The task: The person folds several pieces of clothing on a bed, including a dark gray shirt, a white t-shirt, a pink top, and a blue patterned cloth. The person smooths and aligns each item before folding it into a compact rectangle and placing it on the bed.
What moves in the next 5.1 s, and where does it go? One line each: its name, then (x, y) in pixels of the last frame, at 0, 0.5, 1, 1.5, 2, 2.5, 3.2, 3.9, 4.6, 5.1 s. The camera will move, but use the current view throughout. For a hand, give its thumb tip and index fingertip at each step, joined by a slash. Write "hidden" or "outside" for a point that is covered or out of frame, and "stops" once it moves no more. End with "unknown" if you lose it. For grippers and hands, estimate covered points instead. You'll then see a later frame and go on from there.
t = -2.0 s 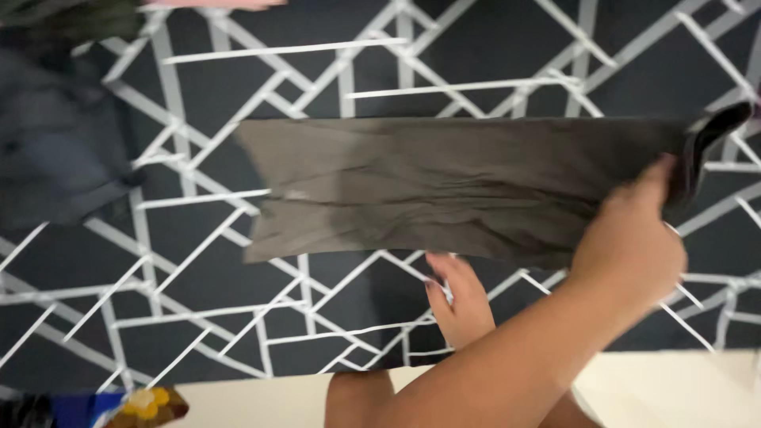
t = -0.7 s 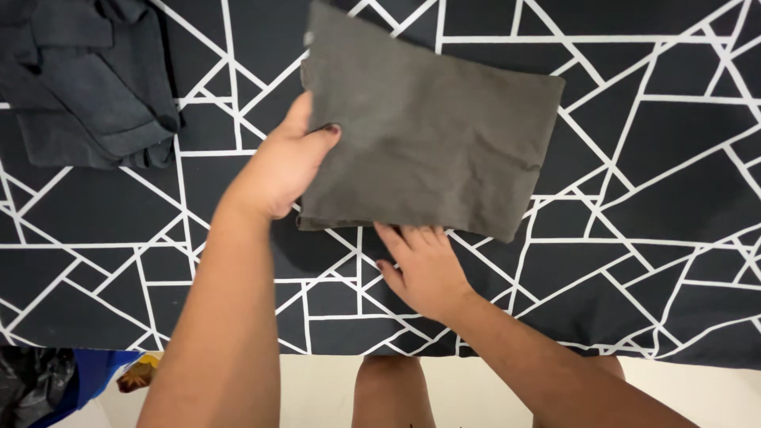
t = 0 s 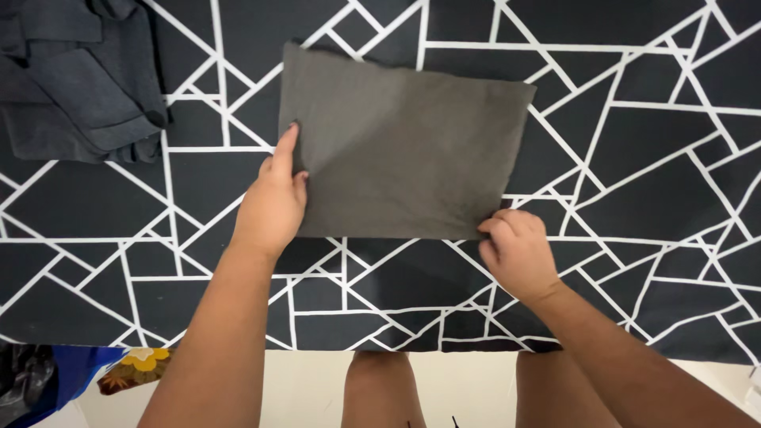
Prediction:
dark gray shirt: (402, 149) (383, 150) (380, 133) (380, 139) (377, 133) (361, 144) (333, 140) (331, 121) (315, 136) (349, 138)
left hand: (302, 174)/(290, 128) (512, 91)/(496, 59) (518, 58)/(502, 49) (366, 137)/(346, 90) (382, 163)/(363, 123) (335, 165)/(335, 122) (347, 206)/(325, 163) (306, 191)/(281, 158) (374, 197)/(333, 139) (349, 161)/(331, 92)
right hand: (486, 240)/(484, 228) (479, 228)/(490, 218) (480, 236)/(480, 219) (407, 148)/(413, 95) (462, 145)/(489, 109) (377, 181)/(375, 126) (355, 124)/(384, 61) (353, 195)/(343, 167) (365, 79)/(391, 69) (371, 109)/(384, 85)

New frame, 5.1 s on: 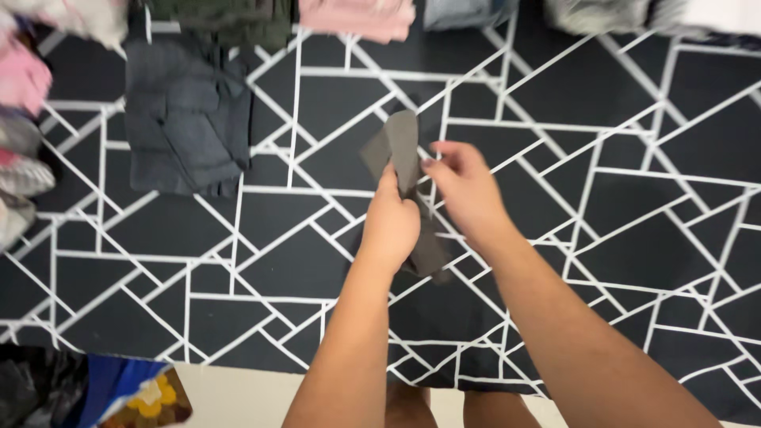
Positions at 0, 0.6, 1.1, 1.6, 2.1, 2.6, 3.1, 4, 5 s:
dark gray shirt: (407, 184) (682, 239) outside outside outside outside outside outside (563, 29)
left hand: (408, 201)/(397, 150) (603, 209)/(578, 136) (734, 173)/(712, 97) outside outside outside outside (476, 60)/(452, 18) (512, 72)/(485, 51)
right hand: (428, 164)/(434, 149) (677, 215)/(648, 191) outside outside outside outside outside (573, 26)/outside (568, 34)/(557, 3)

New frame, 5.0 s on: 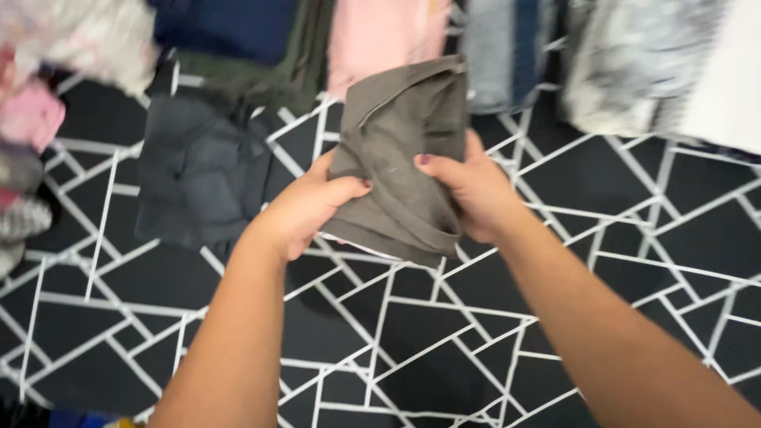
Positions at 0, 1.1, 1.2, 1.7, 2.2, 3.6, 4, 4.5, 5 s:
dark gray shirt: (398, 160) (693, 61) (724, 70) (318, 185) (141, 221) hidden hidden hidden hidden
left hand: (368, 183)/(365, 150) outside outside (243, 207)/(257, 168) (167, 257)/(137, 235) outside outside outside outside
right hand: (420, 156)/(427, 120) outside outside (338, 185)/(338, 122) (234, 221)/(254, 166) outside outside outside outside

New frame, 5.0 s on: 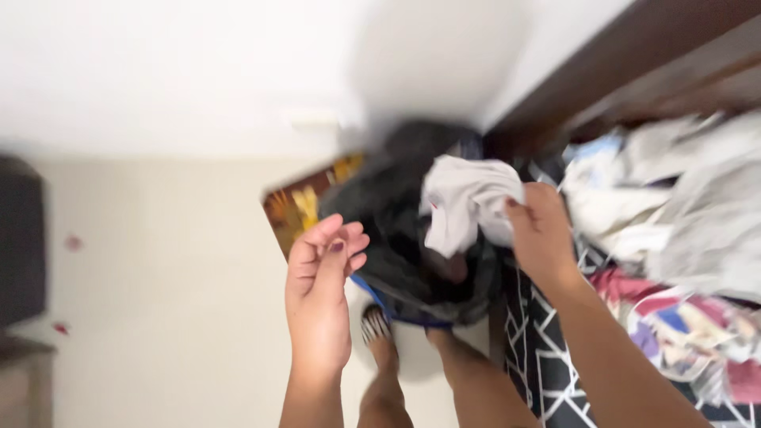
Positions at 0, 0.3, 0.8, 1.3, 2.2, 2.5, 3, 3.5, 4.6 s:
white t-shirt: (470, 200) (712, 334) hidden hidden hidden hidden hidden hidden hidden
left hand: (335, 245)/(339, 223) (389, 395)/(358, 293) unknown
right hand: (510, 201)/(510, 198) outside unknown

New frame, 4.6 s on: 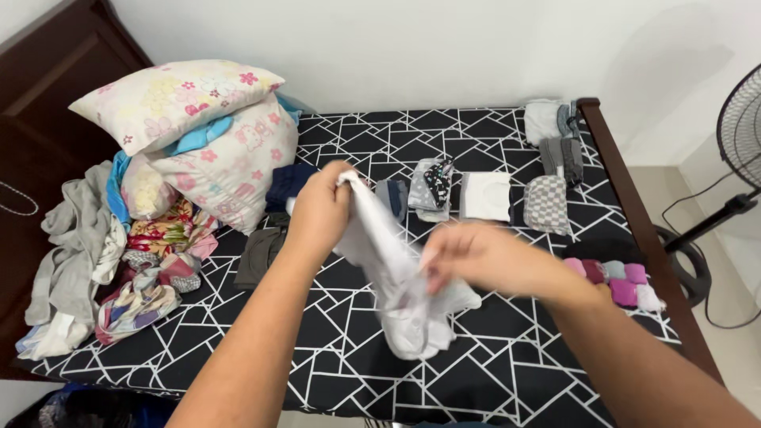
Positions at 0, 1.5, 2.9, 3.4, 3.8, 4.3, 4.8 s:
white t-shirt: (402, 276) (314, 207) (431, 264) (442, 272) (403, 296) (440, 324) (423, 303)
left hand: (350, 183)/(356, 171) (146, 74)/(177, 51) (309, 203)/(312, 197) (272, 214)/(269, 217) (287, 261)/(288, 251) (309, 359)/(308, 358) (303, 286)/(311, 279)
right hand: (437, 253)/(433, 255) (497, 277)/(497, 268) (573, 159)/(567, 156) (627, 163)/(617, 163) (607, 214)/(596, 211) (598, 255)/(592, 255) (579, 230)/(568, 221)

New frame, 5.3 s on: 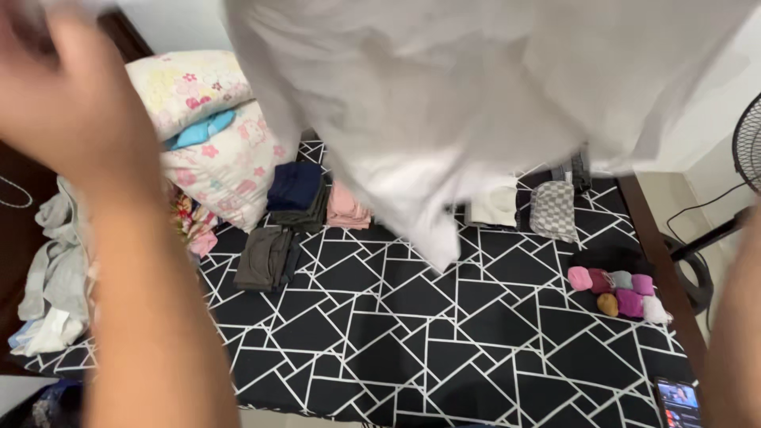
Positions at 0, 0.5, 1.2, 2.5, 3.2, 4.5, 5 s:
white t-shirt: (464, 89) (420, 208) (437, 176) (466, 304) (438, 280) (433, 286) (430, 285)
left hand: (163, 101)/(167, 93) (208, 138)/(214, 133) (170, 65)/(163, 52) (347, 290)/(349, 296) (365, 264)/(356, 268) (345, 264)/(341, 267) (346, 268)/(342, 275)
right hand: (632, 111)/(620, 107) (647, 122)/(642, 114) (758, 110)/(758, 92) (581, 302)/(582, 308) (512, 276)/(528, 281) (512, 283)/(519, 284) (517, 285)/(526, 286)

